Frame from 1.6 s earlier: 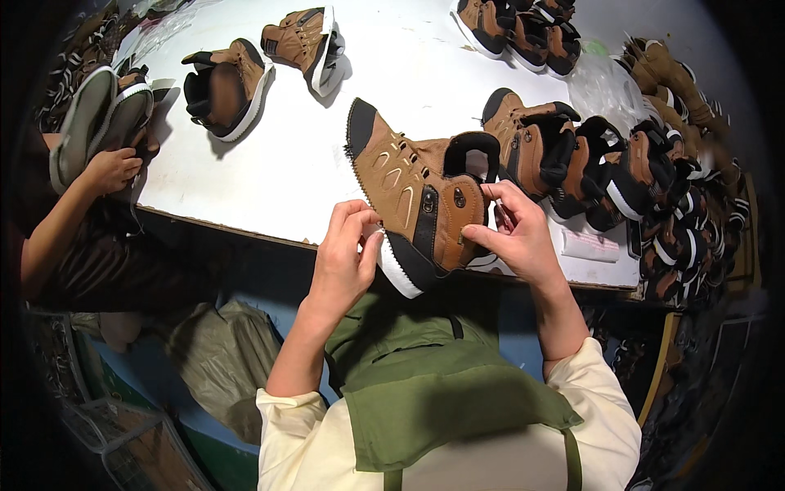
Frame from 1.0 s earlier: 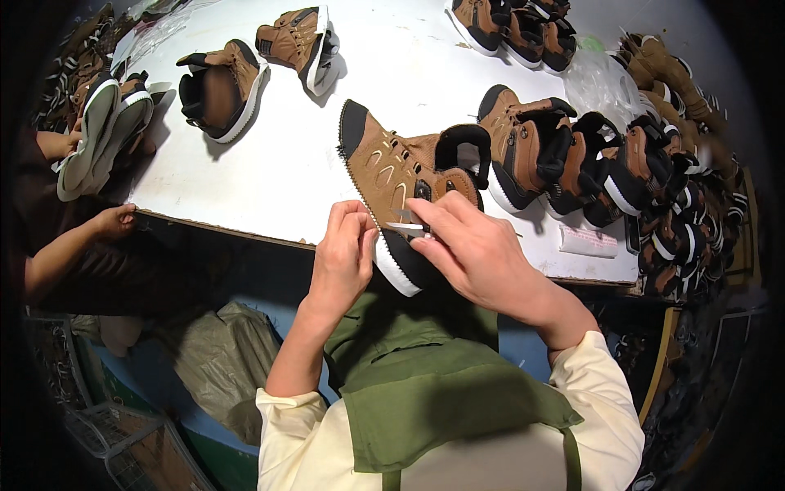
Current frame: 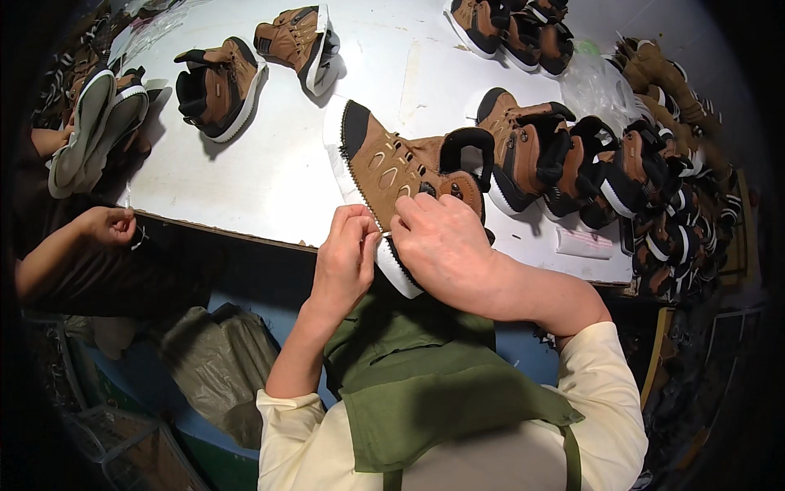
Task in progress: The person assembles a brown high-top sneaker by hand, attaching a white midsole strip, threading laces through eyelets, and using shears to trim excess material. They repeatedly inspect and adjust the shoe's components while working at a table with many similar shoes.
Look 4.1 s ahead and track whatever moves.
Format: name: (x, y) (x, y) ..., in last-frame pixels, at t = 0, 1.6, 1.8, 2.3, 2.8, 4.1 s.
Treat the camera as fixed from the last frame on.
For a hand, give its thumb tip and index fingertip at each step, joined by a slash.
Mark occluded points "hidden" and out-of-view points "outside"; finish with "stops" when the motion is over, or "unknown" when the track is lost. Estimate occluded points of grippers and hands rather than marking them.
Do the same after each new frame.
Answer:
brown high-top sneaker upper with white edging: (405, 184) (425, 183) (426, 174) (422, 166) (435, 157) (436, 130)
pink-handled thread snips: (388, 234) (505, 159) (518, 154) (514, 161) (515, 105) (487, 65)
left hand: (375, 234)/(371, 229) (402, 243)/(400, 220) (372, 198)/(390, 179) (361, 172)/(382, 152) (394, 195)/(401, 160) (377, 167)/(405, 149)
right hand: (410, 248)/(410, 240) (481, 155)/(479, 179) (503, 150)/(475, 168) (480, 183)/(471, 168) (474, 116)/(478, 125) (463, 74)/(453, 82)

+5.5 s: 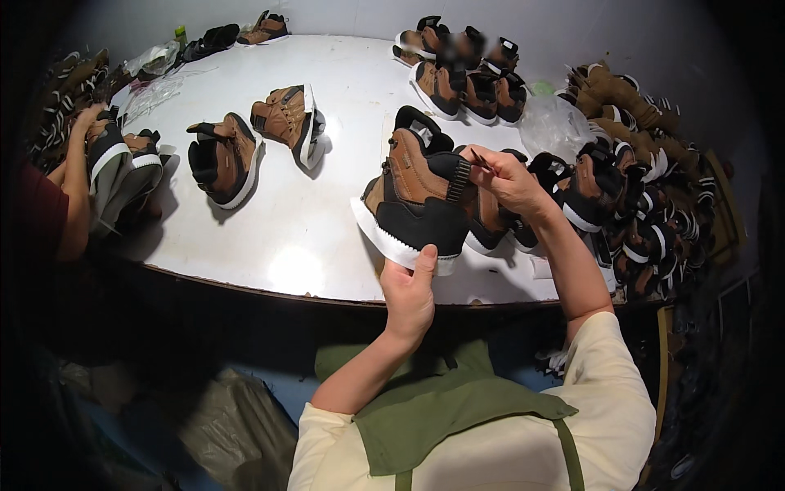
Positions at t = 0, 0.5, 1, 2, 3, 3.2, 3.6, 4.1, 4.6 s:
brown high-top sneaker upper with white edging: (413, 196) (414, 196) (382, 216) (382, 223) (354, 236) (357, 237) (366, 239) (373, 245) (376, 249)
pink-handled thread snips: (481, 163) (487, 161) (457, 167) (405, 215) (416, 248) (419, 250) (426, 257) (441, 261) (458, 251)
left hand: (429, 246)/(427, 231) (433, 250)/(429, 234) (363, 274)/(363, 246) (390, 277)/(360, 236) (323, 257)/(317, 257) (324, 259)/(318, 260) (338, 275)/(325, 286) (352, 315)/(325, 317) (364, 341)/(330, 336)
right hand: (464, 170)/(453, 171) (475, 164)/(453, 170) (443, 172)/(418, 176) (399, 220)/(382, 215) (392, 256)/(393, 266) (393, 258)/(402, 268) (406, 261)/(407, 269) (420, 260)/(412, 258) (437, 250)/(425, 240)

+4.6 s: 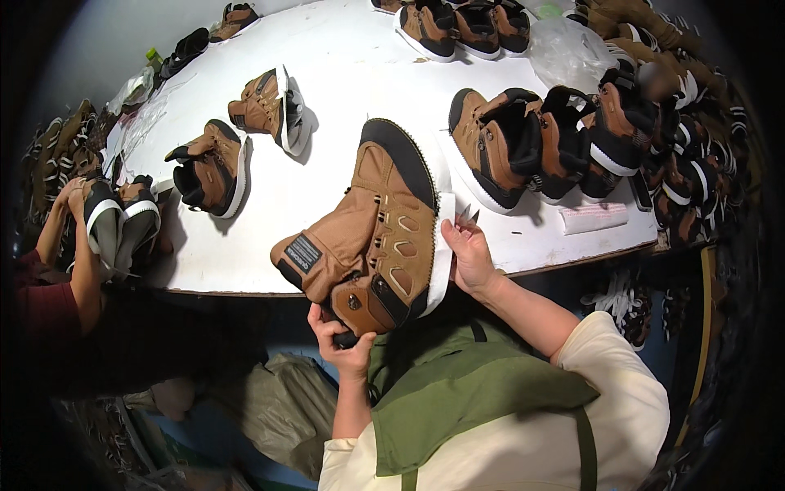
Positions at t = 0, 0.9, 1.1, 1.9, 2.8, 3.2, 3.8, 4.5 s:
brown high-top sneaker upper with white edging: (374, 233) (389, 234) (392, 235) (390, 286) stops
pink-handled thread snips: (467, 221) (484, 183) (476, 178) (413, 204) (415, 206) (411, 206) (401, 206) (402, 207)
left hand: (375, 332)/(344, 329) (405, 343)/(365, 335) (397, 360)/(362, 341) (329, 219)/(321, 205) (330, 222)/(319, 208) (331, 247)/(317, 234) (357, 258)/(358, 245) (349, 280)/(350, 273)
right hand: (442, 224)/(429, 213) (447, 193)/(437, 180) (442, 191)/(432, 177) (394, 235)/(396, 235) (392, 237)/(394, 221) (393, 235)/(391, 232) (383, 237)/(372, 235) (384, 239)/(370, 233)

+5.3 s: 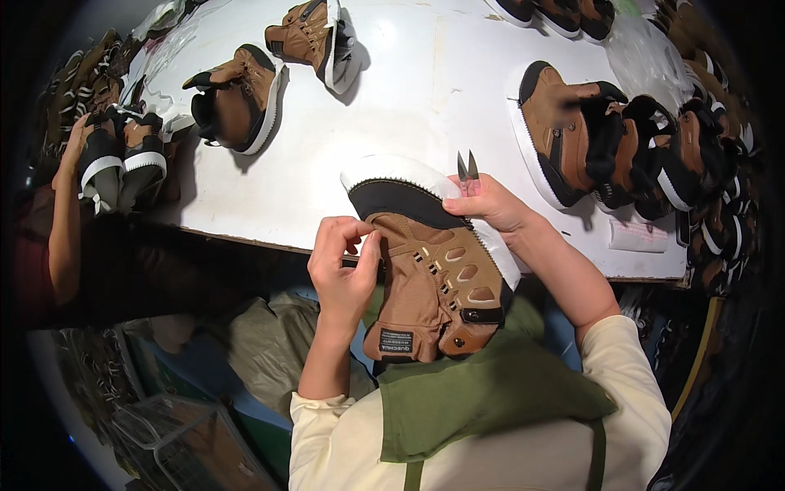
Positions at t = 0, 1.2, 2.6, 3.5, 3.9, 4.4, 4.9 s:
left hand: (378, 236)/(369, 234) (374, 224)/(371, 220) (367, 228)/(363, 220) (359, 224)/(352, 221) (377, 223)/(372, 218) (416, 288)/(407, 287) (419, 293)/(416, 283)
right hand: (443, 206)/(427, 197) (440, 215)/(424, 206) (436, 218)/(419, 206) (439, 215)/(424, 206) (439, 216)/(425, 206) (445, 205)/(434, 196) (460, 200)/(441, 190)

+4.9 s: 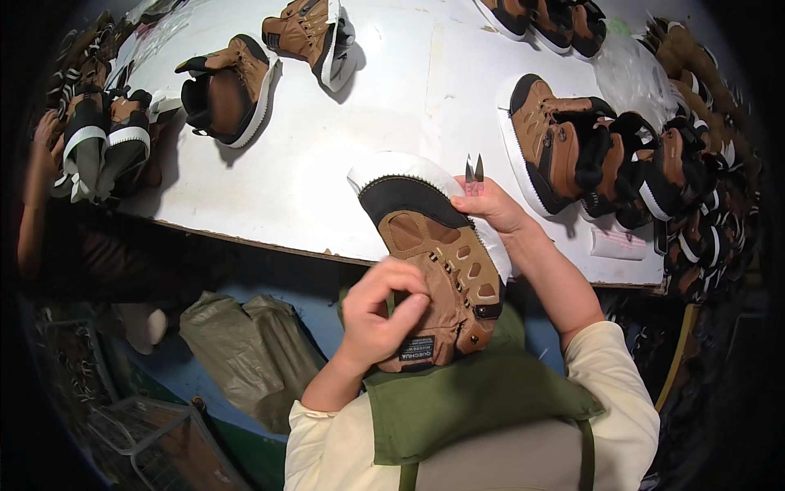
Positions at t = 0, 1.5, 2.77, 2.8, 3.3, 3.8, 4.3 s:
brown high-top sneaker upper with white edging: (432, 264) (456, 259) (419, 272) (416, 273) (414, 272) stops
pink-handled thread snips: (473, 177) (529, 185) (485, 180) (482, 178) (469, 173) (471, 179) (452, 177)
left hand: (413, 294)/(410, 283) (401, 209)/(420, 218) (343, 229)/(364, 227) (338, 231)/(358, 224) (373, 203)/(361, 186) (374, 211)/(363, 184) (369, 207)/(360, 182)
right hand: (451, 203)/(432, 193) (501, 195)/(496, 189) (454, 191)/(446, 191) (451, 191)/(442, 192) (440, 188)/(431, 191) (439, 191)/(424, 189) (424, 210)/(419, 189)

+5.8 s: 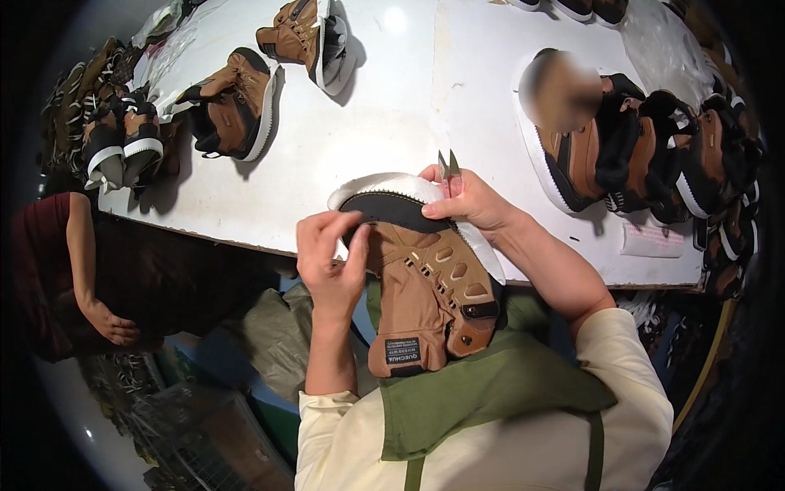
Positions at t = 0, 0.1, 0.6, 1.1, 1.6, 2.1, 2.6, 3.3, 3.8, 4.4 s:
brown high-top sneaker upper with white edging: (423, 273) (424, 273) (427, 276) (424, 275) (424, 278) (419, 260) (458, 271) (463, 265) (463, 259) (425, 253)
left hand: (363, 230)/(351, 214) (379, 236)/(376, 220) (403, 225)/(403, 216) (402, 221)/(401, 214) (348, 226)/(347, 225) (338, 179)/(331, 165) (467, 189)/(463, 177) (492, 188)/(490, 178) (489, 186)/(488, 178) (410, 171)/(414, 166)
right hand: (424, 215)/(412, 189) (424, 214)/(412, 189) (429, 210)/(418, 187) (426, 208)/(418, 185) (420, 214)/(410, 192) (423, 193)/(433, 174) (427, 181)/(441, 168) (435, 165)/(452, 155) (453, 174)/(469, 164) (425, 183)/(441, 178)

